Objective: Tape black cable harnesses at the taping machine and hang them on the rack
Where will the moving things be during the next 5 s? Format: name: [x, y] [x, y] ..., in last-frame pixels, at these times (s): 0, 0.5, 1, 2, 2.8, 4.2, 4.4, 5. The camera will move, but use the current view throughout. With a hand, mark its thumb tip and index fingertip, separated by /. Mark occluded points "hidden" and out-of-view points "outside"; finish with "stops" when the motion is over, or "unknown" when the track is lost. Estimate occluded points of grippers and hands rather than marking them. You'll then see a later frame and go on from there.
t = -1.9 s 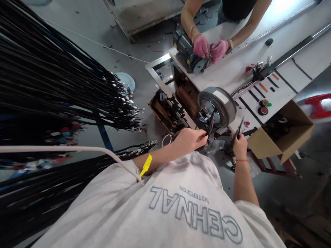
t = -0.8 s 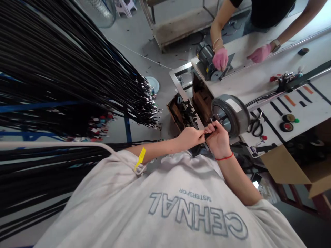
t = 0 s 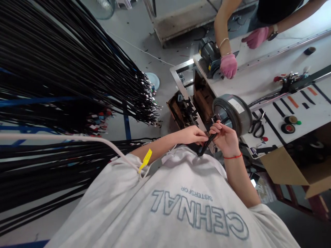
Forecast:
left hand: [211, 143]/[208, 145] [209, 143]/[207, 145] [204, 138]/[205, 142] [207, 140]/[207, 141] [207, 137]/[208, 138] [209, 140]/[209, 142] [208, 140]/[210, 141] [208, 137]/[210, 141]

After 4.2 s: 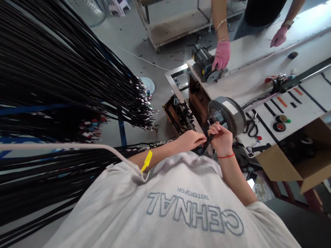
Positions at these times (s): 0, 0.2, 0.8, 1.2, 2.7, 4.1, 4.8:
black cable harness: [209, 140] [208, 140] [206, 139] [202, 133] [201, 137] [203, 133] [210, 136]
left hand: [206, 142]/[206, 144] [205, 141]/[207, 142] [206, 139]/[207, 142] [199, 133]/[202, 143] [198, 126]/[200, 142] [199, 133]/[198, 143] [210, 139]/[209, 135]
right hand: [216, 125]/[221, 124] [216, 124]/[221, 125] [216, 123]/[218, 126] [213, 121]/[216, 120] [209, 130]/[209, 129] [206, 136]/[203, 135] [213, 130]/[209, 140]

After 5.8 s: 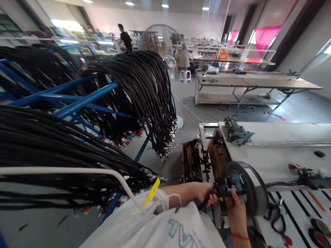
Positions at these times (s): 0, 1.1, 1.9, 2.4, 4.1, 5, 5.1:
black scissors: [276, 215] [276, 215] [276, 215] [278, 212] outside [266, 214] [267, 214]
black cable harness: [221, 193] [219, 196] [219, 200] [218, 196] [219, 190] stops
right hand: [231, 190]/[229, 193] [232, 194]/[228, 192] [216, 208]/[215, 218] [270, 214]/[283, 219] [258, 242]/outside [260, 212]/[262, 216] [260, 211]/[263, 216]

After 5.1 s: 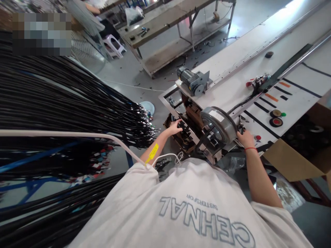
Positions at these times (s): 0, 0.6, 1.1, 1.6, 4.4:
black cable harness: [202, 141] [202, 141] [202, 141] [203, 138] outside
left hand: [180, 129]/[184, 122] [183, 126]/[189, 123] [184, 126]/[188, 117] [200, 137]/[200, 142] unknown
right hand: [236, 132]/[240, 133] [236, 133]/[242, 131] [241, 128]/[240, 125] [235, 140]/[232, 139] [161, 236]/[167, 219]

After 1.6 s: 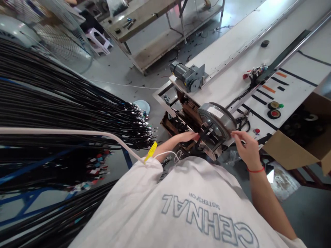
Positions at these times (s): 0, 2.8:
black cable harness: [202, 135] outside
right hand: [236, 136]/[232, 134] [168, 236]/[172, 218]

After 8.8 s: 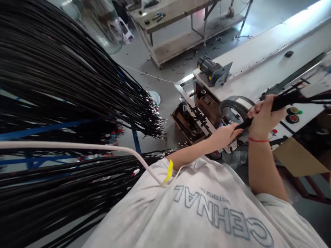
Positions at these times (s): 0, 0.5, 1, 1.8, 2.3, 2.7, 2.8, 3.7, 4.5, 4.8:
black cable harness: [246, 124] [215, 147] [221, 119] [223, 121] [221, 125] [229, 123] [228, 127] [223, 127] [211, 132] hidden
long dark sliding guide bar: [296, 76] [296, 76] [296, 76] [296, 76] [296, 76] [296, 76] [296, 76] [261, 99] [265, 96] [265, 96]
left hand: [243, 132]/[241, 136] [201, 143]/[195, 151] [212, 120]/[213, 122] [220, 123]/[221, 125] [222, 126]/[222, 126] [233, 121]/[233, 122] [232, 123]/[232, 123] [231, 117]/[230, 115] [213, 136]/[211, 136] unknown
right hand: [270, 94]/[269, 99] [229, 129]/[233, 136] [232, 111]/[229, 112] [225, 119]/[227, 115] [221, 119]/[223, 125] [262, 116]/[258, 118] [266, 113]/[257, 115] [267, 87]/[268, 94] [295, 117]/[293, 115] [294, 117]/[292, 116]

